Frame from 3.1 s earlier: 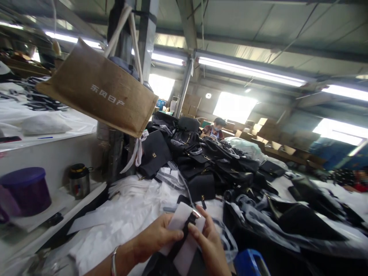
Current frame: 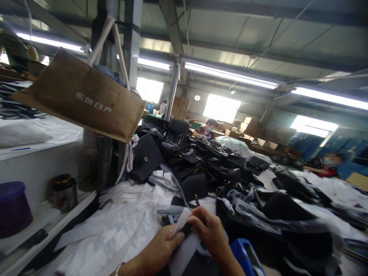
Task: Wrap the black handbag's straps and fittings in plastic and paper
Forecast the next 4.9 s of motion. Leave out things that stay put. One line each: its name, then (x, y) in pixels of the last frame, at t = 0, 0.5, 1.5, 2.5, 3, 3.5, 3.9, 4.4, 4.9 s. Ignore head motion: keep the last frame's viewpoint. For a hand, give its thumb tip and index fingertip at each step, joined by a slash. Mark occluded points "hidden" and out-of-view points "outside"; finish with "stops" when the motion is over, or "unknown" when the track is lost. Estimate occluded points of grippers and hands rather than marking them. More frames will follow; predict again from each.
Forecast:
black handbag with buckle straps: (194, 265) (187, 260) (188, 259) hidden hidden outside outside outside (193, 265)
white wrapping paper sheet: (184, 239) (184, 233) (181, 225) (188, 220) (193, 229) (200, 239) (196, 238) (191, 241) (188, 233)
left hand: (187, 234)/(194, 234) (185, 229)/(191, 235) (185, 223)/(189, 236) unknown
right hand: (190, 216)/(192, 221) (199, 225)/(191, 216) (187, 213)/(192, 220) (188, 239)/(190, 220) unknown

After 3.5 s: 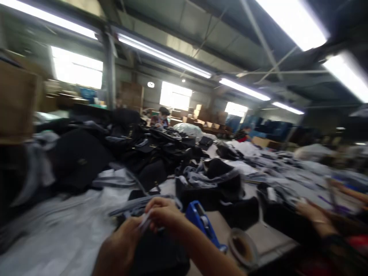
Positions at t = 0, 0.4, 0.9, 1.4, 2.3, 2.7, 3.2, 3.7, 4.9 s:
black handbag with buckle straps: (158, 253) (143, 259) (145, 256) (131, 250) (128, 255) (145, 259) (145, 257) (148, 250) (145, 256)
white wrapping paper sheet: (144, 222) (141, 223) (135, 228) (127, 223) (128, 216) (130, 218) (135, 226) (136, 227) (132, 228)
left hand: (141, 230)/(144, 231) (135, 234)/(145, 234) (134, 244)/(148, 230) (132, 214)/(144, 217) (131, 219)/(137, 223) (134, 223)/(135, 219) (137, 231)/(138, 231) (140, 235)/(139, 239) (139, 232)/(135, 244)
right hand: (144, 215)/(144, 213) (146, 219)/(143, 214) (143, 216)/(142, 216) (136, 215)/(134, 208) (136, 215)/(133, 224) (135, 219)/(136, 211) (143, 224)/(143, 224) (199, 217)/(196, 220) (219, 241)/(223, 251)

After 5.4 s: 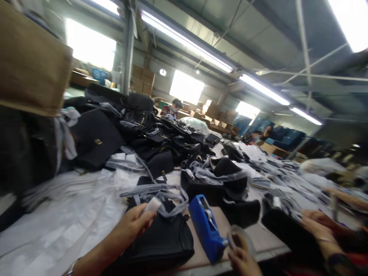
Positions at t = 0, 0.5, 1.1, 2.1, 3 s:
black handbag with buckle straps: (158, 236) (146, 234) (147, 232) (148, 224) (128, 253)
white wrapping paper sheet: (152, 207) (148, 205) (148, 207) (143, 204) (123, 214)
piece of clear tape: (226, 245) (162, 213) (155, 197) hidden hidden
left hand: (157, 211)/(154, 221) (153, 209)/(153, 216) (153, 209)/(153, 216) (153, 202)/(154, 214) (129, 196)/(134, 198)
right hand: (222, 245)/(227, 254) (162, 215)/(159, 217) (157, 205)/(155, 193) (147, 199)/(146, 200) (122, 221)/(126, 220)

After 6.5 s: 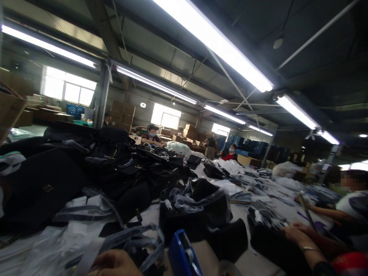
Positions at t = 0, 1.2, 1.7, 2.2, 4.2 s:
black handbag with buckle straps: hidden (134, 254) outside outside outside
white wrapping paper sheet: hidden (89, 255) outside outside outside

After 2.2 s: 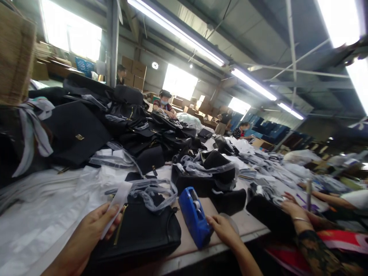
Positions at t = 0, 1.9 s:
black handbag with buckle straps: (141, 230) (130, 238)

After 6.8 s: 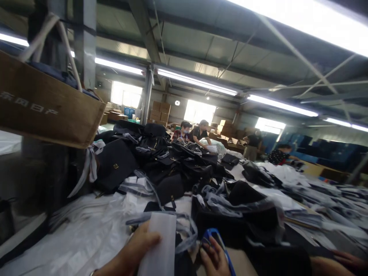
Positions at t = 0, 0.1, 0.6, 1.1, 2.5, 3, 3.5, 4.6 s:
black handbag with buckle straps: (181, 261) (175, 273) (162, 273) (149, 271) (159, 269) (162, 272) (158, 246) (161, 239)
white wrapping paper sheet: (159, 244) (163, 242) (181, 242) (190, 233) (190, 250) (193, 243) (197, 248) (203, 240)
left hand: (162, 238)/(168, 229) (165, 236)/(170, 226) (181, 243)/(191, 235) (194, 244)/(200, 237) (196, 238)/(199, 240) (198, 241)/(204, 242) (203, 247)/(205, 253) unknown
right hand: (204, 245)/(209, 237) (205, 244)/(207, 236) (199, 229)/(201, 222) (197, 225)/(194, 223) unknown

